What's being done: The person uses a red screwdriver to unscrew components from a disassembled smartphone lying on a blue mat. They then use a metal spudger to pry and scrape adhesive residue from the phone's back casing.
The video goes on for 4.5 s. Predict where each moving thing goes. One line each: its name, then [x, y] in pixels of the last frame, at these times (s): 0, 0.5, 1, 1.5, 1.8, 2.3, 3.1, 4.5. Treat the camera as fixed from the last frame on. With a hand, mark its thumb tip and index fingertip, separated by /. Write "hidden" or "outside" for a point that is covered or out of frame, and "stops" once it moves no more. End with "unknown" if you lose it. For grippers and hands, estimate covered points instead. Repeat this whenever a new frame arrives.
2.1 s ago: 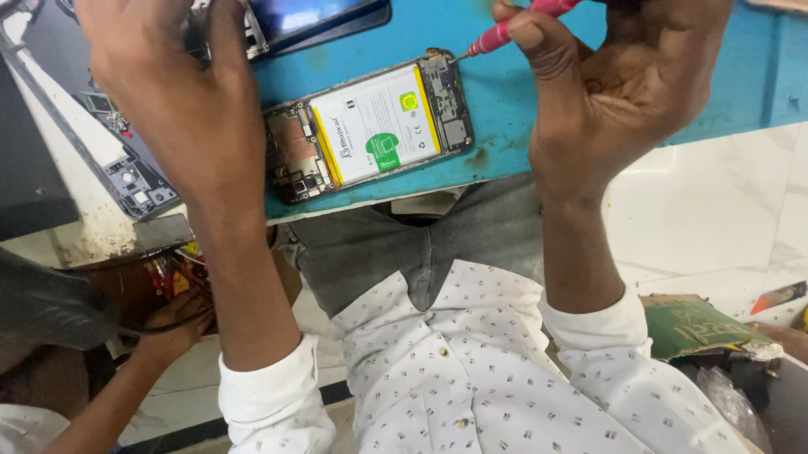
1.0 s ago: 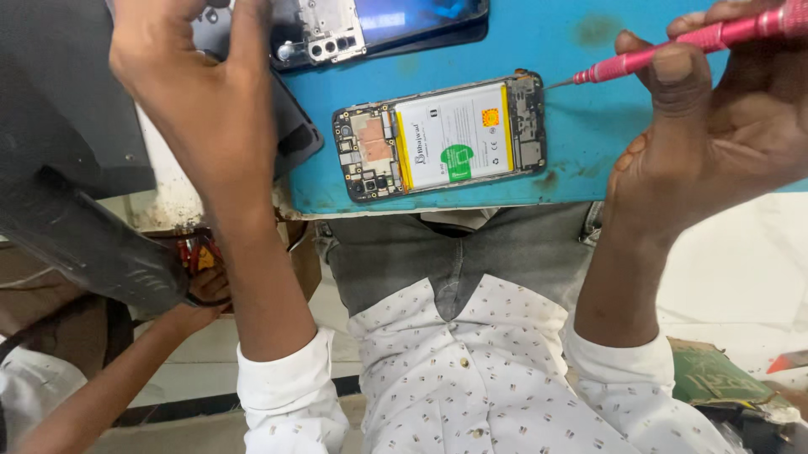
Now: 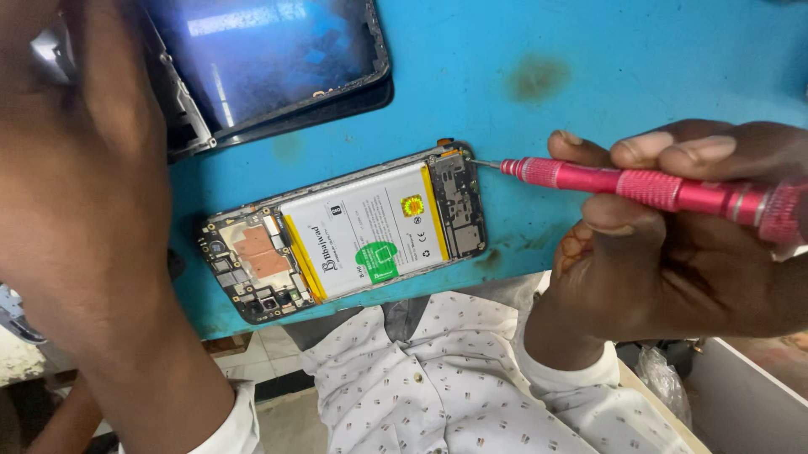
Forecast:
red precision screwdriver: [644, 188] [597, 217] [530, 123] [499, 104] [504, 99] [526, 100] [552, 130] [556, 97]
opened smartphone with exposed battery: [343, 235] [343, 235] [334, 224] [324, 212] [330, 207] [336, 198] [336, 192] [335, 180]
left hand: [87, 78]/[88, 66] [66, 81]/[68, 60] [385, 187]/[443, 133] [369, 182]/[408, 128] [370, 182]/[414, 133] [375, 180]/[425, 131] [378, 180]/[430, 135] [406, 158]/[433, 127]
right hand: [635, 173]/[755, 143] [556, 239]/[600, 195] [574, 107]/[611, 54] [541, 115]/[571, 69] [552, 105]/[592, 66] [539, 109]/[585, 77] [569, 131]/[619, 103] [602, 76]/[765, 47]

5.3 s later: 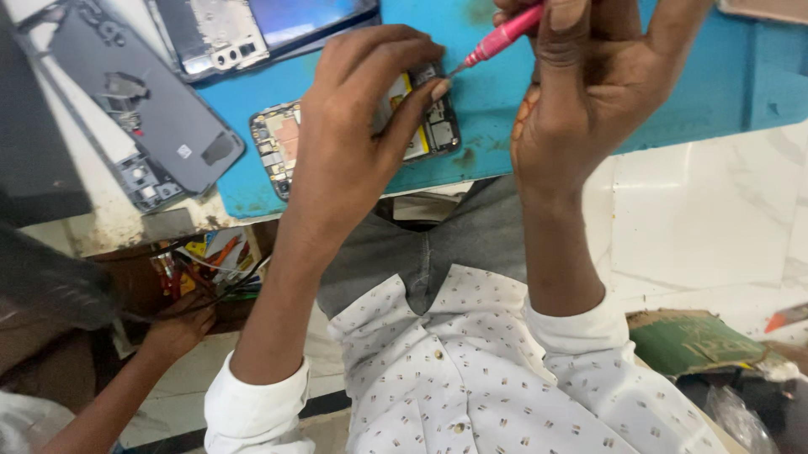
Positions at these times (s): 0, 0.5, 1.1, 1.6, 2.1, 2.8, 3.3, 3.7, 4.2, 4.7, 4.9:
red precision screwdriver: [520, 24] [549, 7] [617, 37] [537, 85] [537, 96] [509, 140] [492, 133] [493, 139] [487, 129] [500, 127] [507, 134]
left hand: [441, 91]/[430, 66] [442, 99]/[432, 80] outside [321, 114]/[300, 61] [321, 124]/[304, 77] [327, 119]/[311, 77] [328, 115]/[311, 77] stops
right hand: [560, 7]/outside outside [662, 31]/[727, 6] [563, 90]/[598, 66] [550, 128]/[565, 114] [526, 153]/[539, 140] [524, 156]/[528, 147] [512, 163]/[515, 146] [525, 181]/[502, 137] [514, 173]/[499, 138] [515, 162]/[502, 129]

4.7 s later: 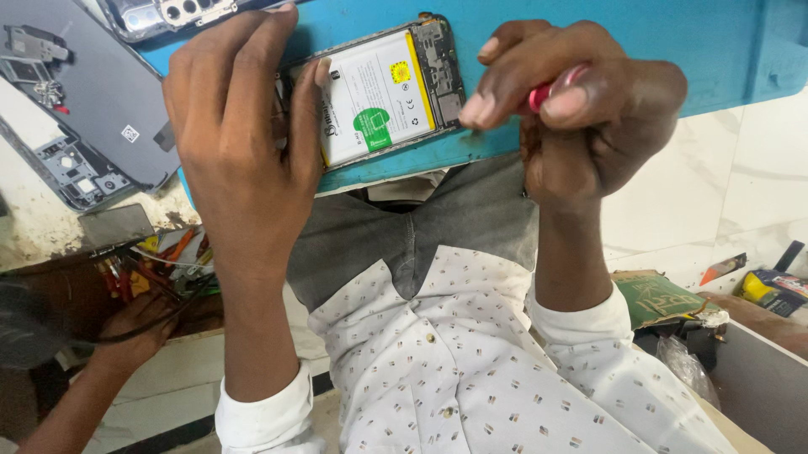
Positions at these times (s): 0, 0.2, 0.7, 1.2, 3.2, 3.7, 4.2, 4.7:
red precision screwdriver: [538, 98] [544, 106] [526, 98] [523, 92] [599, 6] outside outside [445, 29]
opened smartphone with exposed battery: [350, 102] [347, 107] [346, 102] [343, 108] [343, 103] [344, 115] [337, 117] [336, 116]
left hand: [304, 80]/[286, 33] [305, 83]/[284, 38] [301, 82]/[285, 42] [299, 82]/[288, 44] outside [438, 162]/[369, 59] [435, 164]/[366, 64] [434, 157]/[364, 59]
right hand: [555, 155]/[534, 112] [554, 141]/[536, 101] [564, 112]/[546, 90] [577, 78]/[573, 61] outside outside outside outside

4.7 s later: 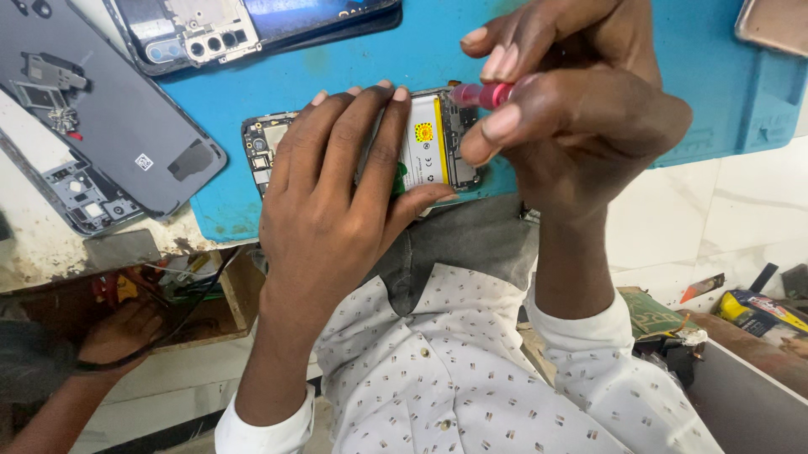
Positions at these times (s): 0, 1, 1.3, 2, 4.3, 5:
red precision screwdriver: [492, 95] [470, 91] [471, 91] [495, 75] [633, 71] outside
left hand: [458, 195]/[397, 100] [460, 211]/[455, 132] [465, 207]/[456, 119] [407, 147]/[404, 87] unknown
right hand: [516, 51]/[527, 38] [512, 51]/[509, 40] [529, 45]/[510, 48] [551, 40]/[538, 19] [637, 70]/[702, 65] [459, 205]/[490, 89]

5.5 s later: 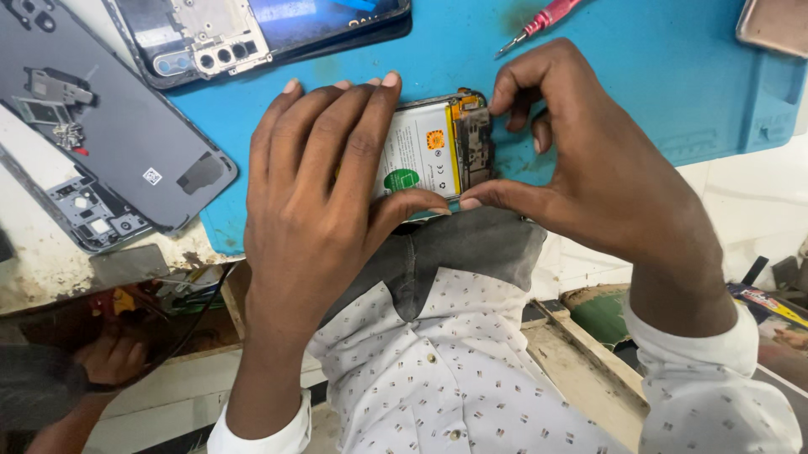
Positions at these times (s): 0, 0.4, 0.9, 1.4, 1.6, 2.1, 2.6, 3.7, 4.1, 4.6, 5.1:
opened smartphone with exposed battery: [381, 156] [379, 163] [393, 155] [383, 160] [378, 162] [375, 166] [375, 169] [366, 168] [366, 169] [369, 165] [366, 161]
black phone speaker cover: [476, 149] [519, 61] outside outside outside stops
left hand: [448, 204]/[386, 82] [441, 206]/[379, 116] [444, 178]/[386, 132] [439, 178]/[387, 131] [426, 169]/[387, 128] [423, 167]/[384, 139] [428, 170]/[395, 138] [455, 185]/[448, 142] [454, 186]/[446, 141] [457, 186]/[447, 139] [466, 189]/[450, 131]
right hand: [471, 205]/[510, 110] [570, 59]/outside [356, 3]/[350, 13] [453, 7]/outside [514, 70]/[497, 52] [487, 124]/[493, 97] [484, 130]/[487, 101] [481, 113]/[471, 90] [486, 111]/[471, 88] [489, 101]/[490, 75] [513, 92]/[507, 77]

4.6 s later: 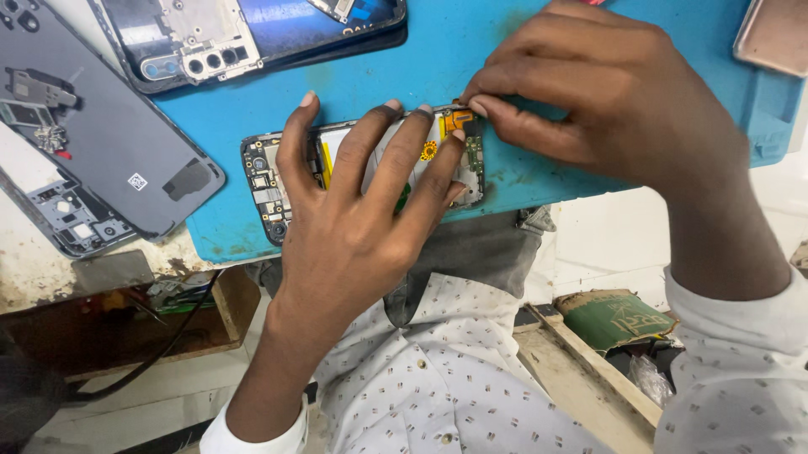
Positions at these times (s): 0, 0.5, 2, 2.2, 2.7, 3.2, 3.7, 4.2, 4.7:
opened smartphone with exposed battery: [364, 172] [362, 169] [389, 176] [387, 177] [380, 177] [382, 167] [377, 171] [387, 172] [378, 171]
left hand: [451, 195]/[442, 147] [461, 197]/[445, 141] [484, 242]/[447, 162] [483, 242]/[444, 165] [477, 223]/[431, 156] [478, 220]/[429, 164] [475, 217]/[428, 164] [309, 293]/[285, 287] [372, 264]/[379, 244]
right hand: [484, 111]/[485, 86] [508, 103]/[503, 88] [509, 124]/[502, 108] [505, 122]/[500, 105] [496, 148]/[501, 108] [544, 96]/[551, 79] [481, 197]/[498, 112] [462, 229]/[480, 121] [455, 252]/[447, 158]

